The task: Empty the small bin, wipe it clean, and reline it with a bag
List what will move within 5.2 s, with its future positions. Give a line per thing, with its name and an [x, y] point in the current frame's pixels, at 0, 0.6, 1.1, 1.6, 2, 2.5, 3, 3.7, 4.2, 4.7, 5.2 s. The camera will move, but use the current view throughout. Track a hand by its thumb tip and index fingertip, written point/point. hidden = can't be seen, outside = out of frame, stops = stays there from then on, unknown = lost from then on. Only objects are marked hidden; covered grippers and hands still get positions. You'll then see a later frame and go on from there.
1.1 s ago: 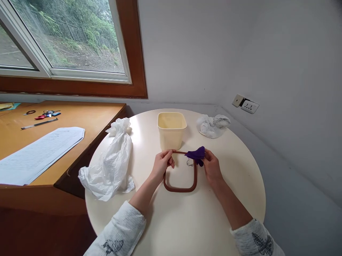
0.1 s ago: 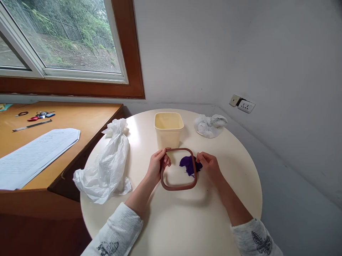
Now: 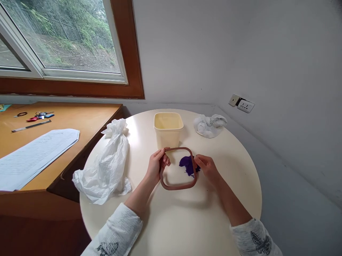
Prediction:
brown square bin rim: [178, 169] [211, 148] [217, 148] [214, 152] stops
purple cloth: [189, 165] [189, 165] [189, 165] [189, 165] [189, 165] [190, 164] [188, 163] [184, 166] [189, 163] [227, 153] [232, 159]
left hand: [166, 149]/[170, 148] [168, 149]/[174, 148] [169, 149]/[175, 150] [169, 149]/[175, 150] [170, 150]/[174, 151] [174, 157]/[172, 158] [175, 155]/[171, 161] [181, 163]/[182, 161] [176, 161]/[177, 158] [175, 158]/[175, 159] [174, 159]/[174, 160]
right hand: [195, 157]/[197, 167] [214, 149]/[215, 159] [230, 152]/[232, 160] [226, 155]/[229, 162] [225, 155]/[230, 163] [194, 160]/[198, 162] [188, 160]/[185, 160] [189, 158]/[186, 160] [196, 156]/[195, 156] [232, 150]/[233, 148] [239, 155]/[241, 153]

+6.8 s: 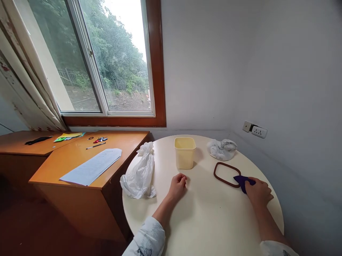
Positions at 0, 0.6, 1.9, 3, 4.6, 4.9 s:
purple cloth: [243, 183] [243, 183] [238, 179] [236, 174] [234, 172] [234, 172]
loose white plastic bag: [140, 173] [140, 173] [140, 173] [140, 174] [179, 164] [176, 177]
left hand: [186, 178]/[187, 181] [185, 177]/[186, 179] [184, 175]/[184, 179] [137, 153]/[149, 145] [179, 149]/[181, 156] [185, 162]/[185, 165]
right hand: [248, 181]/[249, 179] [251, 182]/[248, 179] [250, 178]/[247, 176] [245, 178]/[242, 175] unknown

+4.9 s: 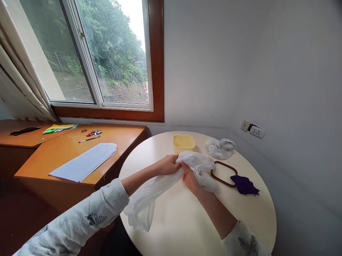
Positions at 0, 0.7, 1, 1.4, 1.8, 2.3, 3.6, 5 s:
loose white plastic bag: [174, 176] [202, 143] [218, 125] [216, 125] [211, 120] [202, 120] [190, 137] [190, 156]
small pale yellow bin: [184, 144] [184, 144] [184, 144] [184, 144] [184, 153] [184, 157] [186, 159] [186, 159]
left hand: [185, 163]/[184, 166] [167, 143]/[168, 143] [189, 137]/[187, 122] [182, 140]/[181, 135] [190, 147]/[185, 148] [184, 156]/[182, 159] [184, 136]/[183, 133] [157, 169]/[163, 162]
right hand: [183, 163]/[180, 155] [209, 140]/[213, 138] [223, 124]/[228, 123] [217, 123]/[220, 122] [212, 122]/[214, 118] [202, 122]/[204, 117] [187, 146]/[187, 140] unknown

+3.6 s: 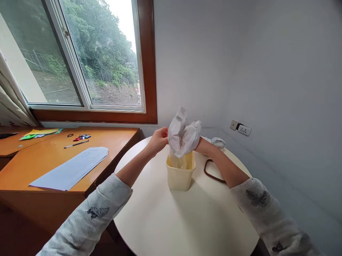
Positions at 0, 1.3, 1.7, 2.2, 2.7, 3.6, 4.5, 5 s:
loose white plastic bag: [182, 138] [182, 156] [189, 182] [190, 180] [190, 182] [192, 186] [182, 170] [182, 172]
left hand: [177, 137]/[176, 134] [151, 170]/[157, 163] [162, 159]/[157, 162] [173, 169]/[173, 172] [182, 186]/[179, 178] [178, 181]/[183, 171] [169, 142]/[166, 146] [168, 146]/[168, 151]

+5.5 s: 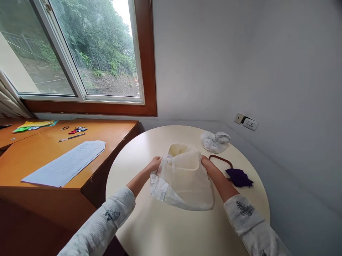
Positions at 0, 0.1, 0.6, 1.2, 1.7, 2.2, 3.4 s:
loose white plastic bag: [183, 178] [182, 179] [182, 179] [181, 177] [181, 178] [182, 180] [187, 191]
small pale yellow bin: [183, 167] [183, 167] [183, 167] [181, 168] [181, 169] [183, 168] [187, 177]
left hand: [169, 159]/[168, 160] [169, 165]/[166, 161] [168, 167]/[165, 142] [180, 181]/[175, 154] [180, 183]/[180, 168] [171, 176]/[163, 148] [185, 194]/[183, 194]

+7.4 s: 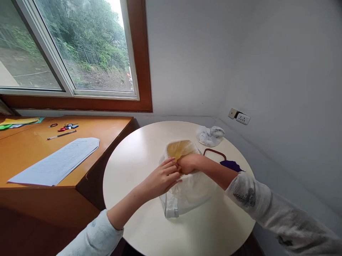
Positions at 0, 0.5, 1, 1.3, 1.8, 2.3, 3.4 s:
loose white plastic bag: [184, 181] [185, 173] [180, 169] [178, 168] [179, 169] [178, 170] [179, 167]
small pale yellow bin: [181, 166] [180, 159] [179, 157] stops
left hand: [180, 180]/[178, 181] [177, 162]/[177, 160] [179, 167]/[160, 143] [180, 169]/[162, 145] [167, 156]/[164, 144] [165, 155]/[164, 146] [174, 160]/[173, 155]
right hand: [182, 173]/[181, 174] [198, 150]/[197, 134] [186, 164]/[190, 144] [183, 166]/[185, 150] [189, 160]/[196, 146] [195, 157]/[192, 162] [191, 157]/[190, 154]

